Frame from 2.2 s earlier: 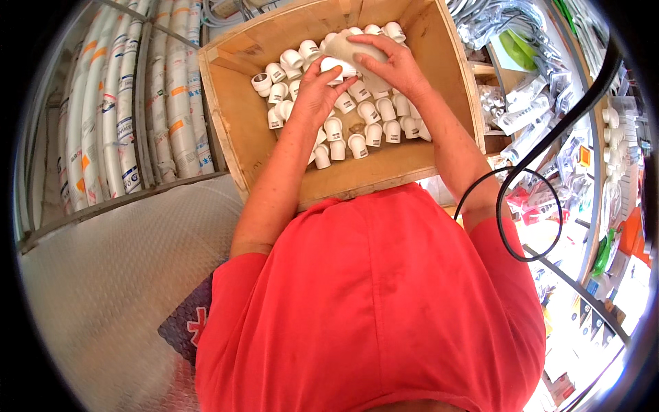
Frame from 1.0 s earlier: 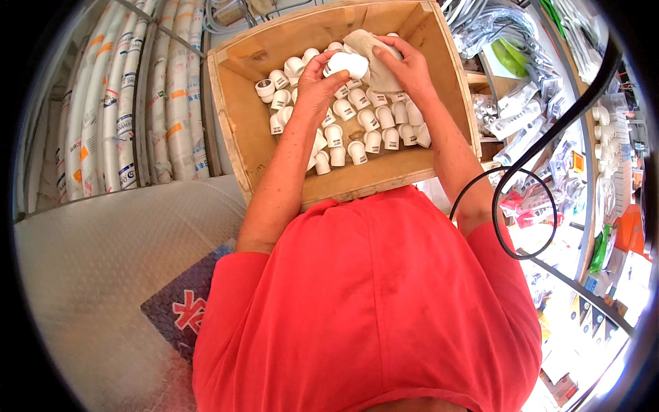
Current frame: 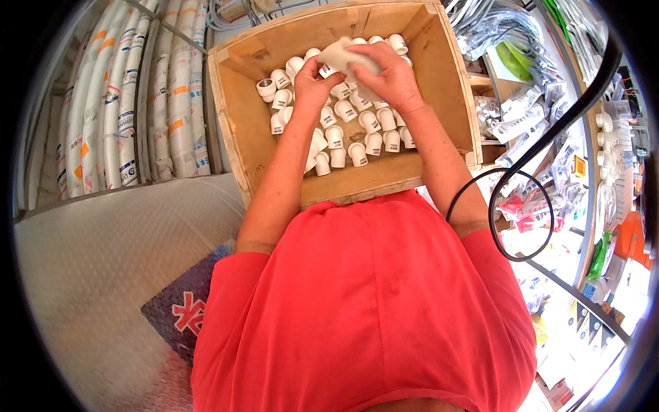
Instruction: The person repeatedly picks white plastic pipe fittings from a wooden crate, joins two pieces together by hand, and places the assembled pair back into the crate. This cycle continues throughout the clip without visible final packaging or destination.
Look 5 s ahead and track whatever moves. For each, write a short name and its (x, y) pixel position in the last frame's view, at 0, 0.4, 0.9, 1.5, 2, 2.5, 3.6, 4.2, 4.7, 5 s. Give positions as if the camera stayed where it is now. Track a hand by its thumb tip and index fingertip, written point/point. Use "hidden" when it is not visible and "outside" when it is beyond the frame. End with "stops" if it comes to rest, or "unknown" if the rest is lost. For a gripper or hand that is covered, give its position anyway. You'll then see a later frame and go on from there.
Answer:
white plastic elbow pipe fitting: (329, 69) (342, 70) (342, 69) (336, 73) (338, 78) (346, 74) (338, 78) (335, 69) (328, 68) (323, 65)
beige wiping cloth: (348, 58) (363, 59) (363, 65) (358, 71) (348, 63) (365, 61) (355, 67) (372, 56) (361, 52) (360, 66)
left hand: (344, 74)/(334, 55) (351, 77)/(335, 56) (347, 71)/(329, 56) (344, 64)/(344, 57) (362, 81)/(346, 62) (364, 82)/(348, 66) (340, 61)/(347, 62) (327, 57)/(340, 62) (316, 55)/(335, 59) (309, 55)/(330, 60)
right hand: (354, 69)/(354, 50) (367, 60)/(368, 43) (360, 57)/(362, 49) (356, 64)/(357, 52) (355, 73)/(352, 55) (370, 62)/(372, 47) (360, 64)/(361, 48) (378, 60)/(384, 43) (369, 62)/(370, 43) (371, 74)/(368, 55)

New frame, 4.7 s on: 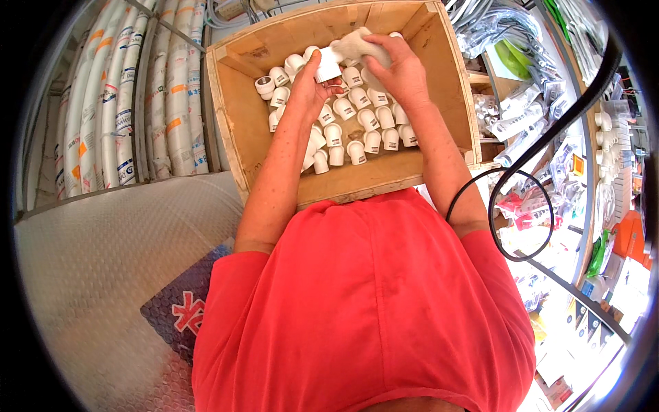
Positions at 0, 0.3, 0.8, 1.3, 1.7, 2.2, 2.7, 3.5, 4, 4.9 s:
white plastic elbow pipe fitting: (327, 65) (322, 62) (322, 62) (324, 66) (325, 69) (332, 75) (338, 74) (335, 76) (335, 74) (341, 71)
beige wiping cloth: (360, 49) (360, 63) (359, 53) (352, 56) (351, 55) (354, 70) (360, 68) (346, 60) (349, 60) (366, 70)
left hand: (315, 52)/(334, 56) (308, 53)/(329, 57) (308, 52)/(329, 58) (307, 55)/(325, 56) (312, 55)/(326, 59) (344, 70)/(339, 64) (354, 84)/(341, 67) (353, 84)/(341, 71) (350, 84)/(332, 68) (349, 82)/(337, 55)
right hand: (368, 59)/(369, 41) (370, 71)/(367, 52) (370, 63)/(368, 45) (360, 67)/(359, 48) (359, 68)/(358, 49) (359, 72)/(358, 54) (367, 70)/(368, 53) (351, 70)/(348, 52) (356, 73)/(351, 54) (366, 70)/(363, 57)

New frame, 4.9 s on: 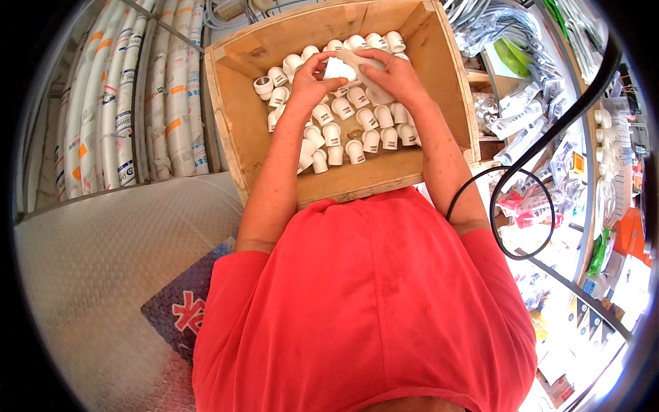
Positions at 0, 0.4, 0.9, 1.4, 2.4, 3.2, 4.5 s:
white plastic elbow pipe fitting: (340, 70) (337, 65) (334, 67) (323, 60) (326, 67) (327, 64) (338, 64)
beige wiping cloth: (364, 69) (361, 65) (364, 68) (363, 68) (347, 63) (351, 49) (374, 58)
left hand: (348, 81)/(336, 54) (340, 68)/(336, 57) (323, 57)/(329, 55) (312, 56)/(318, 54) (318, 60)/(330, 61) (328, 63)/(325, 55) (337, 78)/(331, 58)
right hand: (364, 69)/(361, 56) (358, 60)/(357, 45) (364, 70)/(360, 54) (367, 73)/(365, 56) (359, 71)/(351, 53) (364, 65)/(357, 46) (378, 66)/(374, 45)

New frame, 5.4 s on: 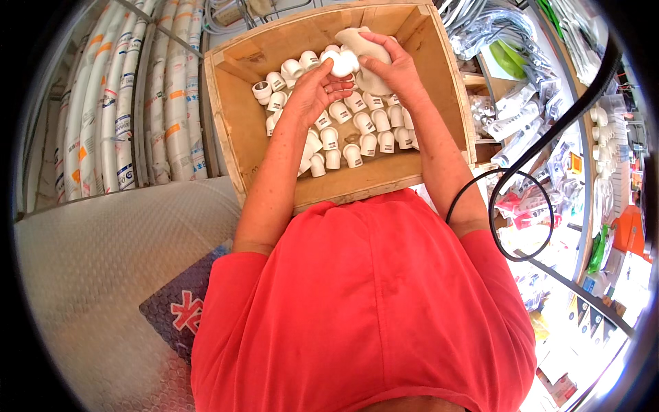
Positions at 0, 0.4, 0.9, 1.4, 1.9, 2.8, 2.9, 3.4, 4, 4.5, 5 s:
white plastic elbow pipe fitting: (341, 63) (334, 66) (333, 60) (328, 58) (323, 60) (335, 70) (338, 70) (349, 61) (326, 58) (324, 60) (321, 61)
beige wiping cloth: (367, 56) (354, 53) (368, 52) (370, 60) (359, 47) (361, 59) (363, 60) (374, 57) (361, 46) (348, 55) (354, 63)
left hand: (330, 60)/(343, 64) (325, 63)/(330, 65) (336, 68)/(324, 59) (333, 67)/(318, 59) (316, 58)/(314, 61) (320, 62)/(333, 68) (324, 62)/(340, 70) (353, 76)/(342, 59) (322, 57)/(328, 69) (309, 56)/(328, 67) (309, 57)/(329, 63)
right hand: (363, 60)/(362, 39) (368, 68)/(364, 46) (373, 64)/(371, 44) (372, 68)/(365, 50) (365, 66)/(358, 46) (358, 63)/(356, 42) (357, 62)/(357, 41) (369, 55)/(370, 37) (365, 65)/(359, 45) (358, 74)/(347, 56) (364, 76)/(351, 58)

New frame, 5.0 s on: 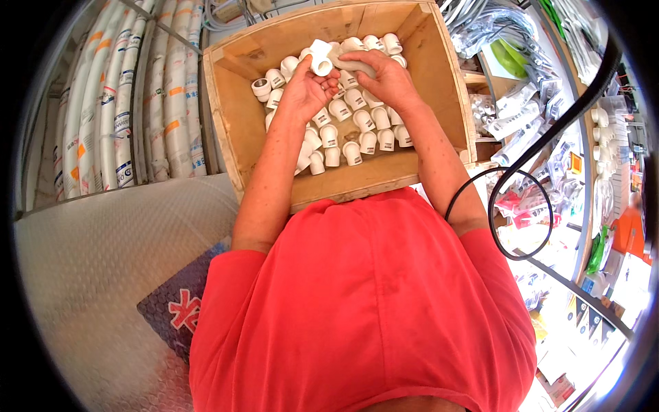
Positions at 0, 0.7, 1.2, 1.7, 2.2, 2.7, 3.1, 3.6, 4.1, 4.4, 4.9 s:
white plastic elbow pipe fitting: (320, 58) (329, 66) (330, 65) (334, 60) (331, 57) (324, 57) (324, 56) (344, 57) (347, 62) (344, 56) (339, 51)
beige wiping cloth: (353, 60) (344, 51) (355, 51) (367, 50) (369, 43) (353, 46) (355, 46) (374, 69) (374, 83) (374, 83) (376, 50)
left hand: (308, 54)/(328, 61) (325, 58)/(335, 69) (335, 63)/(335, 71) (332, 61)/(336, 70) (324, 56)/(339, 69) (311, 53)/(333, 62) (309, 53)/(332, 61) (344, 68)/(336, 52) (338, 76)/(347, 49) (339, 68)/(332, 41) (343, 59)/(333, 49)
right hand: (364, 73)/(351, 55) (358, 70)/(348, 51) (363, 67)/(356, 47) (371, 63)/(366, 44) (371, 59)/(366, 37) (359, 67)/(349, 48) (362, 65)/(352, 47) (368, 50)/(365, 43) (359, 58)/(360, 58) (357, 58)/(361, 57) (367, 49)/(378, 31)

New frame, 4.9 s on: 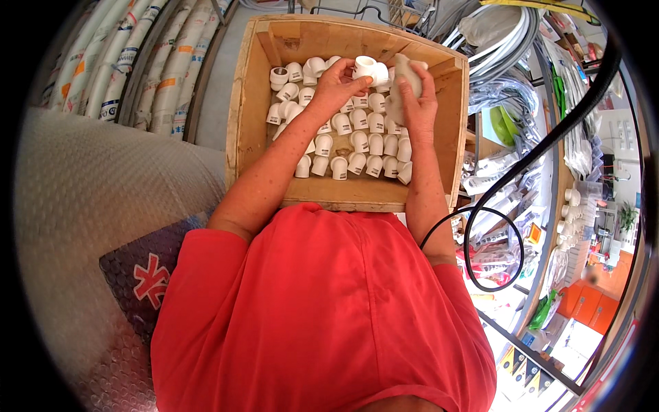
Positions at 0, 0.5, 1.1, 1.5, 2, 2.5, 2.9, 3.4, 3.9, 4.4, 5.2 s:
white plastic elbow pipe fitting: (370, 71) (354, 60) (363, 72) (367, 78) (375, 80) (380, 82) (379, 80) (364, 73) (366, 72) stops
beige wiping cloth: (404, 83) (397, 85) (390, 81) (391, 81) (406, 85) (398, 88) (401, 85) (400, 84) (408, 84) (404, 82) (398, 84)
left hand: (371, 80)/(364, 67) (357, 70)/(347, 59) (362, 84)/(362, 63) (364, 87)/(369, 67) (362, 92)/(373, 73) (371, 93)/(381, 71) (372, 79)/(375, 82) (364, 75)/(355, 75) (364, 76)/(354, 73) (367, 82)/(357, 70) (367, 89)/(360, 71)
right hand: (397, 79)/(412, 68) (392, 92)/(396, 77) (389, 85)/(393, 68) (393, 85)/(395, 69) (403, 86)/(405, 74) (395, 81)/(405, 65) (396, 81)/(407, 64) (396, 90)/(398, 74) (400, 85)/(403, 70) (400, 82)/(402, 68) (399, 81)/(405, 63)

